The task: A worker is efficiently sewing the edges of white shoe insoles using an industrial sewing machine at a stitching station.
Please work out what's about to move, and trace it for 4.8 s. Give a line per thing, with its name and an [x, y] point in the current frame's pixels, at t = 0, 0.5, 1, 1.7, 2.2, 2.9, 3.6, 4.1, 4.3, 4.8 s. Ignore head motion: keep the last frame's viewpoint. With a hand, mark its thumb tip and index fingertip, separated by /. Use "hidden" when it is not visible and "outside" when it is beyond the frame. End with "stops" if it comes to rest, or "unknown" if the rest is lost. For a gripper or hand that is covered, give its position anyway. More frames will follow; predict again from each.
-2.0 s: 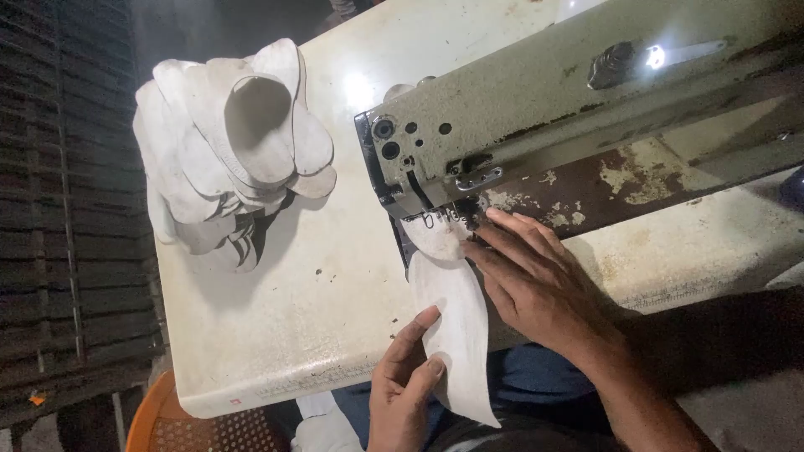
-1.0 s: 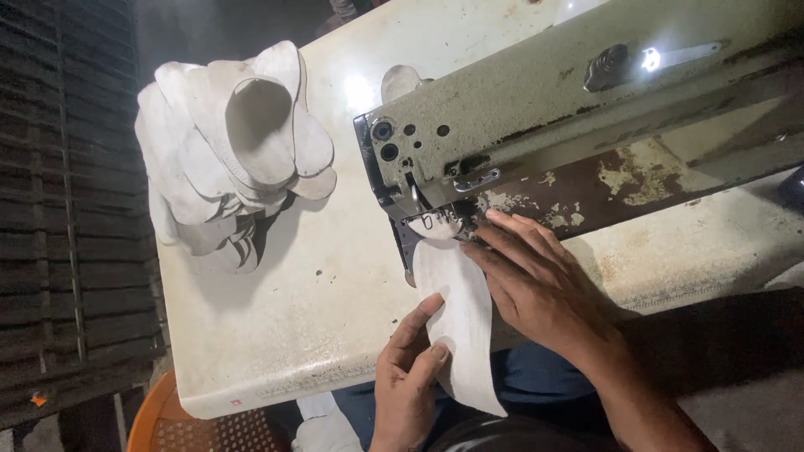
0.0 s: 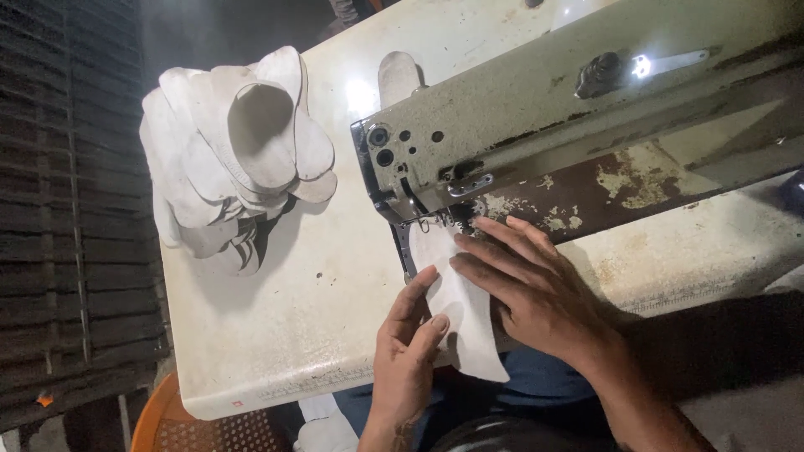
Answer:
white shoe insole: [400, 80] [400, 80] [401, 84] [232, 129] [234, 153] stops
white shoe insole: [457, 289] [451, 275] [447, 278] [442, 277] [437, 265] [426, 237] [414, 217] stops
white shoe insole: hidden hidden hidden hidden hidden hidden hidden [238, 430] [236, 417] [402, 376]
left hand: [442, 319]/[435, 272] [360, 208]/[368, 200] [382, 135]/[381, 127] [219, 138]/[187, 115] [111, 300]/[76, 295] [346, 429]/[334, 436] [295, 411]/[320, 413] [243, 450]/outside [224, 443]/[240, 449] [399, 389]/[348, 342]
right hand: [492, 275]/[455, 264] [485, 277]/[462, 255] [472, 288]/[454, 257] [468, 300]/[446, 270] [471, 302]/[445, 270] [469, 281]/[443, 275] [456, 280]/[437, 275] [455, 278]/[439, 265] [447, 311]/[434, 277] [420, 384]/[420, 368]

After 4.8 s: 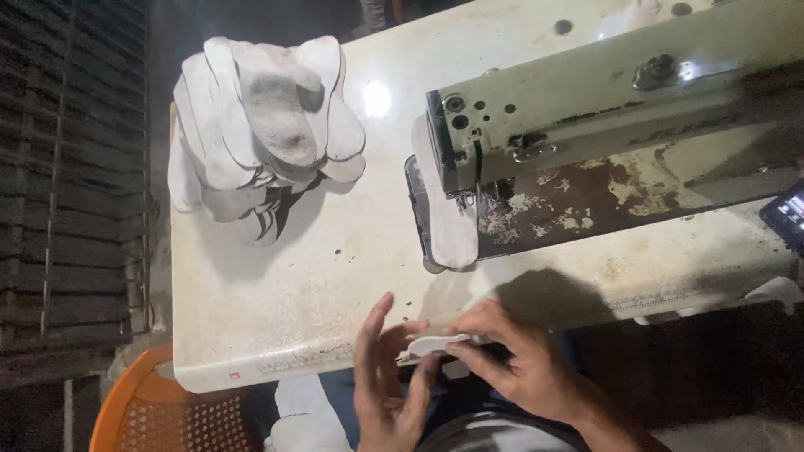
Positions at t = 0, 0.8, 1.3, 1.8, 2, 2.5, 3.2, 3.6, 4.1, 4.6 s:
white shoe insole: [445, 207] [447, 214] [433, 90] [433, 90] [433, 90] [433, 90] [433, 90] [433, 90] [433, 90] [423, 83]
white shoe insole: [435, 344] [462, 361] [477, 345] [484, 329] [486, 323] [489, 310] [495, 298] [491, 287] [485, 275] [484, 268]
left hand: [429, 357]/[383, 307] [441, 371]/[432, 334] [455, 354]/[453, 320] [459, 335]/[453, 299] [462, 328]/[454, 293] [466, 315]/[458, 279] [485, 340]/[482, 313] [484, 338]/[481, 313] [392, 196]/[385, 195] [395, 108]/[396, 112]
right hand: [452, 352]/[453, 337] [498, 279]/[465, 255] [498, 271]/[479, 242] [506, 270]/[488, 249] [509, 267]/[488, 248] [511, 263]/[487, 240] [512, 252]/[485, 229] [496, 297]/[479, 263] [507, 292]/[482, 278] [506, 289]/[485, 280]

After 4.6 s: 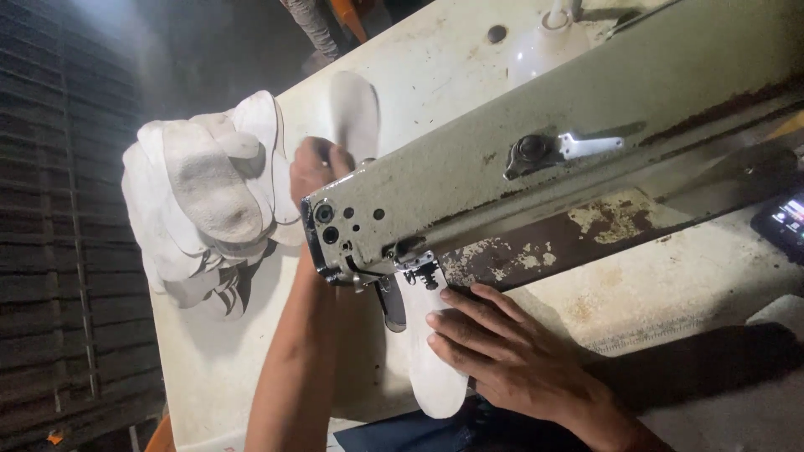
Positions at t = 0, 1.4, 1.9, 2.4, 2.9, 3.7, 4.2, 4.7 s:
white shoe insole: [353, 126] hidden [237, 176] stops
white shoe insole: [427, 333] [414, 272] [392, 269] [381, 268] [385, 264] [406, 282] stops
white shoe insole: hidden hidden hidden [314, 448] outside [429, 382] [432, 369] [430, 352]
left hand: [333, 154]/[335, 158] outside outside/[344, 431] outside outside [395, 391]/[405, 367] [402, 375]/[405, 343] [402, 355]/[402, 322]
right hand: [460, 346]/[435, 341] [476, 338]/[449, 322] [442, 340]/[429, 331] [430, 338]/[423, 319] [431, 333]/[428, 296] [454, 332]/[439, 301] [476, 335]/[442, 309] [485, 328]/[445, 309]

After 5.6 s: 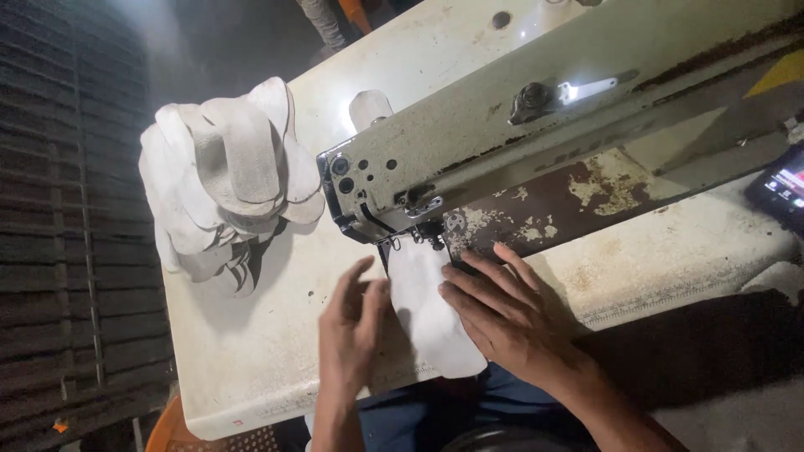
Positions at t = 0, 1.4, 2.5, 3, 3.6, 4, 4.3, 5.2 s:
white shoe insole: [371, 110] [370, 118] [221, 160] stops
white shoe insole: [427, 299] [415, 290] [382, 269] [364, 257] [376, 240] [377, 237] [352, 235] [335, 194]
white shoe insole: hidden hidden hidden hidden hidden hidden outside [423, 370]
left hand: [380, 286]/[373, 260] [379, 137]/[366, 149] [140, 441]/[156, 440] [336, 450]/outside outside [335, 442]/outside outside [384, 368]/[386, 336]
right hand: [456, 307]/[440, 287] [447, 328]/[430, 321] [449, 332]/[441, 318] [464, 310]/[455, 306] [475, 300]/[470, 286] [472, 300]/[465, 282] [449, 307]/[445, 281] [437, 314]/[431, 285]

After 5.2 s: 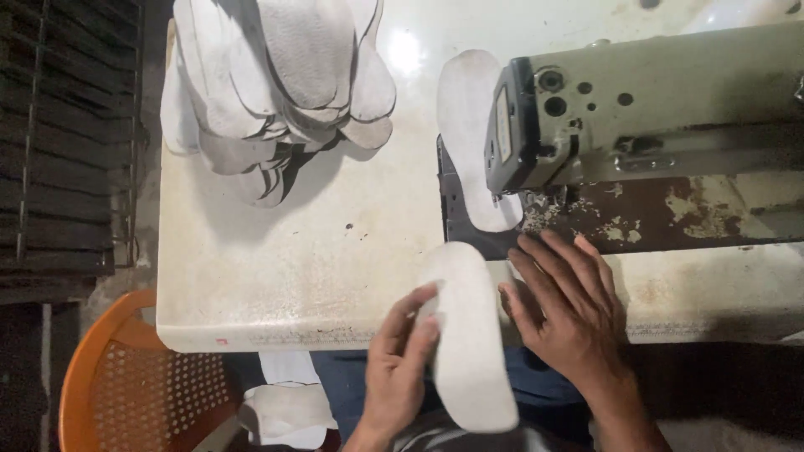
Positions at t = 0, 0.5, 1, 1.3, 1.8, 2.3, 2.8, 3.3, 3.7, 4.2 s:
white shoe insole: [472, 141] [472, 141] [472, 141] [472, 141] [472, 141] [472, 141] [422, 29] [420, 45] [417, 59] [417, 59]
white shoe insole: [467, 336] [509, 317] [526, 310] [526, 310] [529, 289] [532, 278] [528, 259] [518, 238] [500, 227] [456, 214]
left hand: [429, 324]/[429, 292] [460, 305]/[464, 274] [486, 329]/[478, 286] [478, 302]/[477, 268] [489, 288]/[485, 250] [415, 158]/[433, 138] [409, 100]/[420, 58] [419, 111]/[403, 69] [353, 158]/[334, 115] [220, 392]/[203, 391]
right hand: [506, 284]/[511, 253] [550, 281]/[518, 253] [544, 277]/[521, 255] [544, 281]/[526, 252] [537, 289]/[519, 267] [520, 304]/[511, 271] [526, 298]/[511, 271] [534, 298]/[508, 274] [524, 298]/[510, 273] [522, 294]/[511, 284]

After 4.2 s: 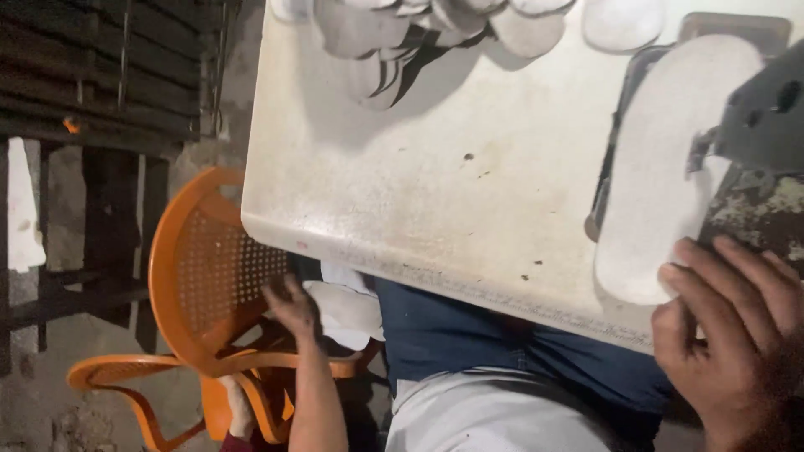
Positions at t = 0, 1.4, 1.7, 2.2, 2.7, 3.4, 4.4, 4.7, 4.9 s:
white shoe insole: [623, 19] [623, 19] [623, 19] [623, 19] [623, 19] [623, 19] [623, 19] outside outside
white shoe insole: [660, 169] [731, 124] [802, 63] stops
white shoe insole: hidden [287, 283] [224, 261] [563, 314] [642, 328] [660, 314] [687, 288] [678, 284] [677, 276]
left hand: [288, 277]/[273, 272] [266, 305]/[272, 298] [222, 288]/[195, 274] [518, 298]/[537, 285] [587, 304]/[605, 280] [607, 285]/[623, 257] [602, 100]/[614, 62] [622, 49]/outside [618, 38]/outside
right hand: [680, 290]/[666, 273] [675, 283]/[693, 243] [678, 280]/[698, 240] [681, 282]/[701, 246] [737, 292]/[708, 245] [734, 294]/[716, 247] [747, 313]/[700, 267] [738, 304]/[703, 264] [735, 301]/[701, 261]

